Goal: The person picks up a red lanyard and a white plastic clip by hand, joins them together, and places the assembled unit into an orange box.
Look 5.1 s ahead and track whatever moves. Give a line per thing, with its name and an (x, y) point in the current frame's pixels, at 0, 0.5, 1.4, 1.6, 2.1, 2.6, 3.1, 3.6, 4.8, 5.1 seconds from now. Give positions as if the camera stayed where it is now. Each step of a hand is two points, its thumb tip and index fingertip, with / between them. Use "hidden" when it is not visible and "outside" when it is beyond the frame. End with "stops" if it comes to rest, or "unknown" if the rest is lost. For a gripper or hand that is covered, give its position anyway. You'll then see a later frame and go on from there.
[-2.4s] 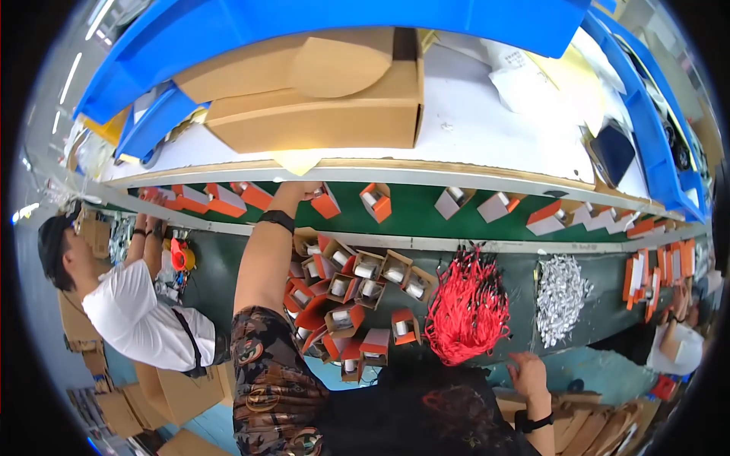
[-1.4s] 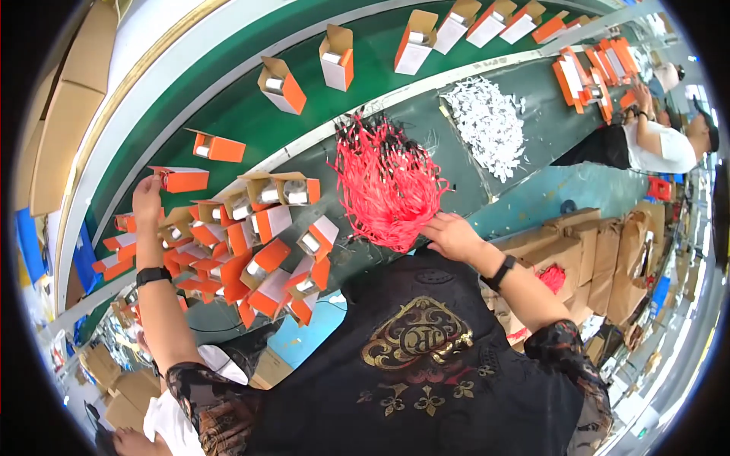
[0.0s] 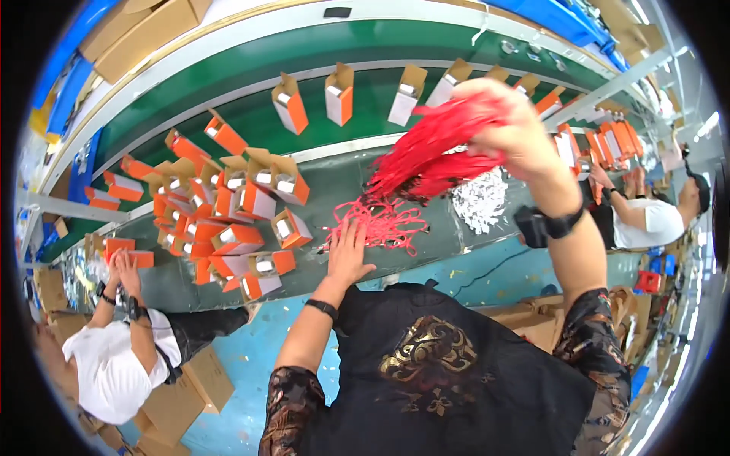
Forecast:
large bundle of red lanyards: (439, 142) (581, 235) (613, 323) (621, 301) (483, 239) (382, 204) (386, 191) (380, 195) (384, 194) (389, 201)
small bunch of red lanyards: (379, 225) (386, 227) (515, 183) (520, 189) stops
left hand: (372, 267)/(363, 225) (374, 241)/(369, 214) (532, 179)/(528, 178) (524, 191)/(516, 187) (438, 225)/(457, 243) (352, 206)/(334, 201) (399, 245)/(354, 211) (379, 248)/(336, 219) (370, 248)/(340, 216) (347, 230)/(330, 206)
right hand: (477, 137)/(456, 94) (671, 245)/(679, 212) (619, 352)/(628, 332) (616, 350)/(621, 321) (525, 232)/(500, 209) (398, 170)/(400, 143) (393, 184)/(421, 162) (404, 161)/(424, 156) (412, 168)/(422, 155) (432, 192)/(432, 182)

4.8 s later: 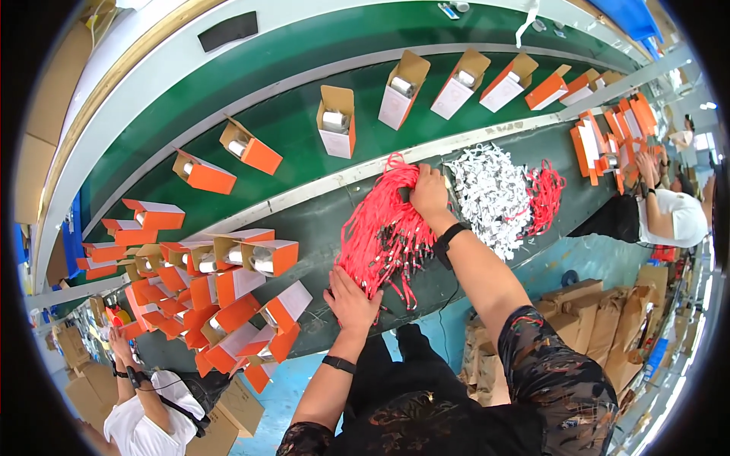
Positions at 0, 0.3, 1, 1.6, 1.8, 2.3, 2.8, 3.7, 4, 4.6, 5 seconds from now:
large bundle of red lanyards: (384, 230) (391, 235) (432, 269) (437, 363) (412, 239) (370, 236) (396, 235) (389, 234) stops
red lanyard: (470, 287) (470, 287) (470, 287) (470, 287) (470, 287) (470, 287) (470, 287) (441, 279) (484, 294) (554, 395) (535, 340)
left hand: (377, 294)/(335, 267) (348, 276)/(323, 254) (424, 283)/(436, 255) (399, 403)/(416, 360) (368, 243)/(377, 232) (351, 183)/(339, 165) (374, 199)/(360, 168) (459, 292)/(447, 258) (456, 319)/(466, 284) (540, 394)/(565, 361) (491, 356)/(496, 345)
right hand: (413, 189)/(424, 172) (441, 214)/(440, 202) (469, 273)/(461, 259) (495, 352)/(486, 338) (448, 260)/(443, 247) (410, 231)/(428, 201) (405, 268)/(415, 243) (435, 285)/(437, 284) (461, 294)/(463, 294) (560, 403)/(560, 399) (608, 339)/(607, 319)

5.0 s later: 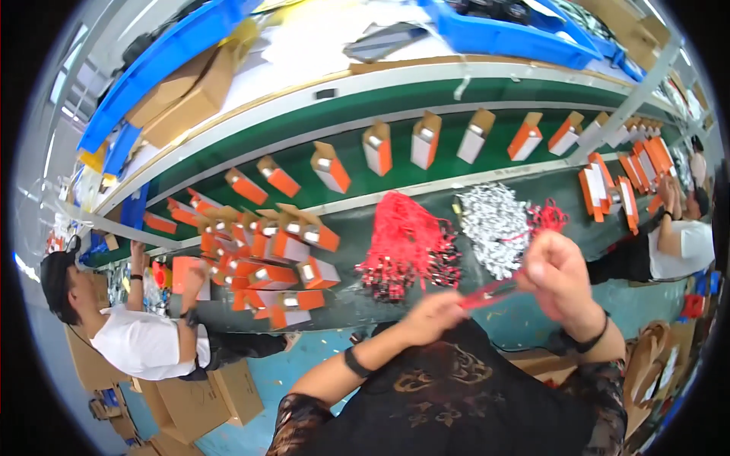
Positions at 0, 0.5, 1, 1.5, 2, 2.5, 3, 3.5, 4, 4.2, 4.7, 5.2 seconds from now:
red lanyard: (488, 296) (477, 279) (398, 300) (372, 279) (379, 275) (356, 283) (284, 264) (176, 227) (148, 221) hidden hidden hidden
white plastic clip: hidden hidden (492, 205) (449, 221) (374, 268) (334, 267) (267, 263) (192, 226) hidden hidden hidden hidden
left hand: (457, 313)/(464, 310) (376, 293)/(395, 298) (373, 301)/(375, 294) (370, 272)/(361, 253) (380, 279)/(361, 255) (355, 297)/(359, 294) (277, 269)/(279, 260) (182, 229)/(183, 224) (159, 217)/(168, 212) (146, 225)/(151, 219) (248, 265)/(260, 266) (355, 312)/(358, 309)
right hand: (527, 270)/(527, 258) (469, 241)/(470, 238) (487, 216)/(489, 207) (464, 231)/(455, 221) (390, 267)/(386, 267) (351, 264)/(353, 266) (275, 263)/(273, 261) (249, 260)/(222, 247) (369, 223)/(359, 204) (429, 220)/(428, 207) (427, 221)/(431, 220) (392, 198)/(394, 200)

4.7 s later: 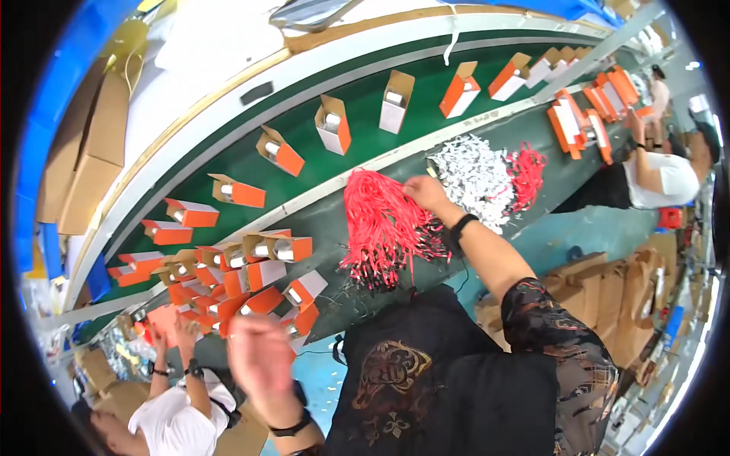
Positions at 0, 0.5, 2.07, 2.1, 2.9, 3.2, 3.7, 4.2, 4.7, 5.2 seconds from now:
red lanyard: hidden hidden hidden hidden (541, 335) (468, 307) (351, 275) (314, 306) (387, 292) (373, 263)
left hand: (238, 337)/(251, 332) (374, 345)/(374, 338) (366, 326)/(358, 317) (366, 324)/(357, 314) (374, 230)/(395, 200) (315, 411)/(349, 343) (346, 313)/(344, 303) (194, 319)/(208, 319) (358, 317)/(351, 304) (353, 298)/(343, 294)
right hand: (404, 192)/(407, 189) (361, 176)/(364, 178) (373, 211)/(380, 209) (374, 207)/(380, 206) (583, 286)/(540, 301) (575, 272)/(552, 276) (371, 275)/(352, 236) (386, 295)/(375, 298) (410, 288)/(398, 289) (393, 304)/(385, 299)

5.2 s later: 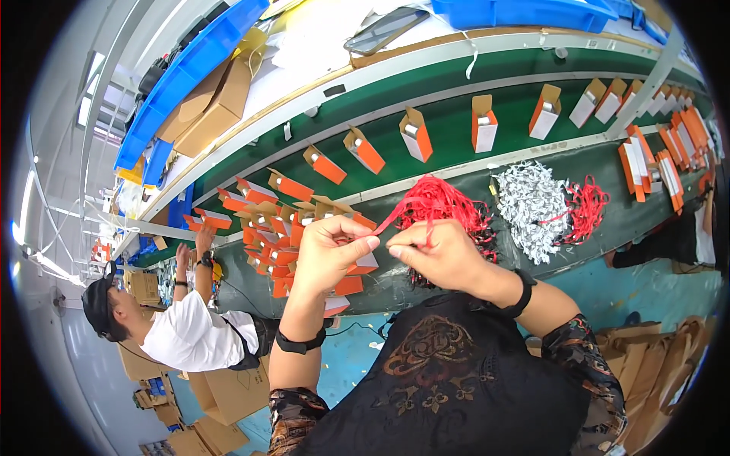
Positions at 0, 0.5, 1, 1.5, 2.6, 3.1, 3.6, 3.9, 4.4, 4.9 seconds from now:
red lanyard: (394, 217) (401, 234) (410, 250) (399, 238) (408, 256) (415, 246) (396, 255) (392, 254) (411, 244) (311, 253)
white plastic clip: hidden hidden hidden hidden (519, 204) (439, 203) (390, 239) (392, 266) (396, 224) (306, 257)
left hand: (373, 241)/(366, 235) (386, 239)/(385, 231) (396, 247)/(395, 241) (378, 243)/(381, 239) (398, 255)/(408, 255) (411, 256)/(410, 238) (390, 275)/(377, 215) (379, 259)/(373, 222) (419, 259)/(421, 261) (316, 255)/(319, 246)
right hand: (399, 252)/(395, 247) (397, 263)/(395, 258) (404, 277)/(400, 273) (427, 262)/(416, 252) (514, 220)/(514, 216) (446, 215)/(450, 210) (402, 255)/(400, 243) (404, 266)/(406, 261) (406, 232)/(406, 226) (315, 260)/(306, 254)

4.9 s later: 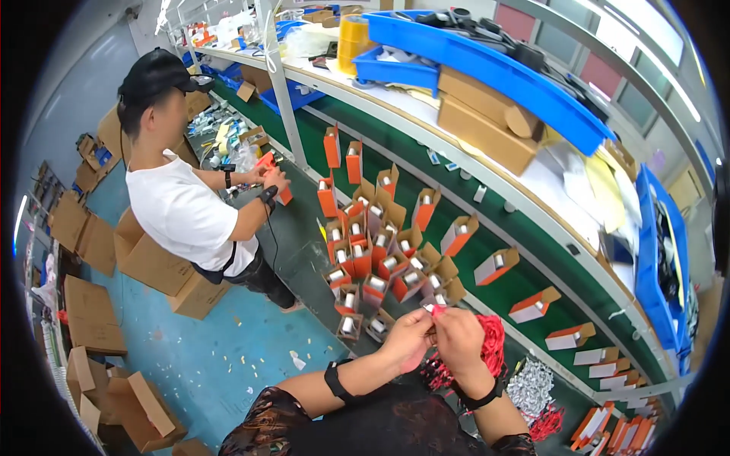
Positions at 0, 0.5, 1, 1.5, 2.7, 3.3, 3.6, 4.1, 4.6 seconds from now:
red lanyard: (437, 310) (343, 178) (320, 128) hidden hidden hidden hidden hidden hidden
white plastic clip: (429, 308) (345, 182) hidden hidden hidden hidden hidden hidden hidden
open orange and white box: (354, 162) (354, 162) (354, 162) (354, 162) (298, 164) (310, 265) (310, 263) (320, 258) (320, 258)
open orange and white box: (425, 209) (425, 209) (425, 209) (425, 209) (407, 202) (431, 198) (481, 315) (440, 333) (434, 335)
left hand: (432, 313)/(443, 310) (343, 180)/(342, 174) (321, 124)/(321, 124) (316, 117)/(316, 122) (302, 174)/(285, 150) (316, 271)/(298, 250) (312, 267)/(296, 251) (306, 286)/(296, 271) (430, 274)/(429, 258)
right hand: (440, 321)/(442, 313) (381, 290)/(371, 268) (450, 346)/(453, 338) (458, 350)/(461, 343) (412, 195)/(423, 188) (457, 206)/(458, 204) (524, 326)/(525, 315) (452, 341)/(455, 336) (467, 384)/(471, 377)

